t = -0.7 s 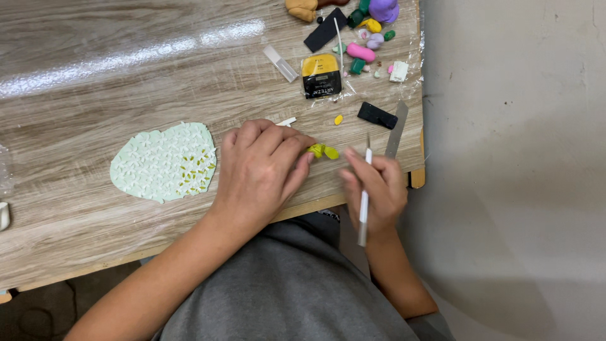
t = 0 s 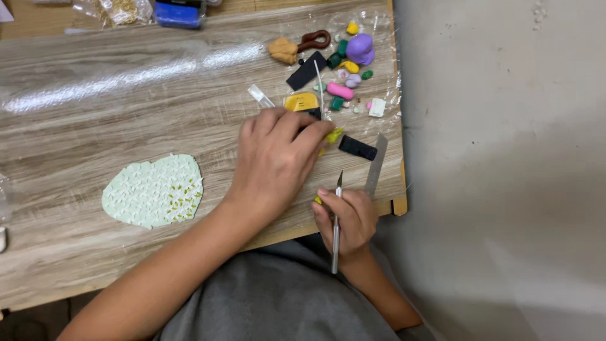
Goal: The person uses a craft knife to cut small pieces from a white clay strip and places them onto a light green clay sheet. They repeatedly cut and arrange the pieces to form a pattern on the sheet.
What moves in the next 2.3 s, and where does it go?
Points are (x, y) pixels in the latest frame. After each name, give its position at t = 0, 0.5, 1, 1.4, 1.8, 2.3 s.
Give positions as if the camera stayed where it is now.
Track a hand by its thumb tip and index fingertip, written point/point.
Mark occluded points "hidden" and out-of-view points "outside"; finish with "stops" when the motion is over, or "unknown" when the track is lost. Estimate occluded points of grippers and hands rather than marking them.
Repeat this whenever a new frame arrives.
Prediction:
silver craft knife: (336, 225) (296, 218) (288, 211) (294, 219) (295, 219) (292, 225)
small lime green clay piece: (318, 200) (270, 181) (273, 178) (279, 185) (279, 184) (274, 192)
left hand: (323, 140)/(327, 128) (250, 159)/(248, 150) (236, 202)/(228, 208) (236, 196)/(227, 200) (237, 152)/(232, 161) (199, 222)/(193, 236)
right hand: (312, 203)/(319, 191) (271, 188)/(277, 187) (269, 180)/(274, 176) (273, 187)/(282, 183) (276, 187)/(285, 182) (275, 194)/(279, 191)

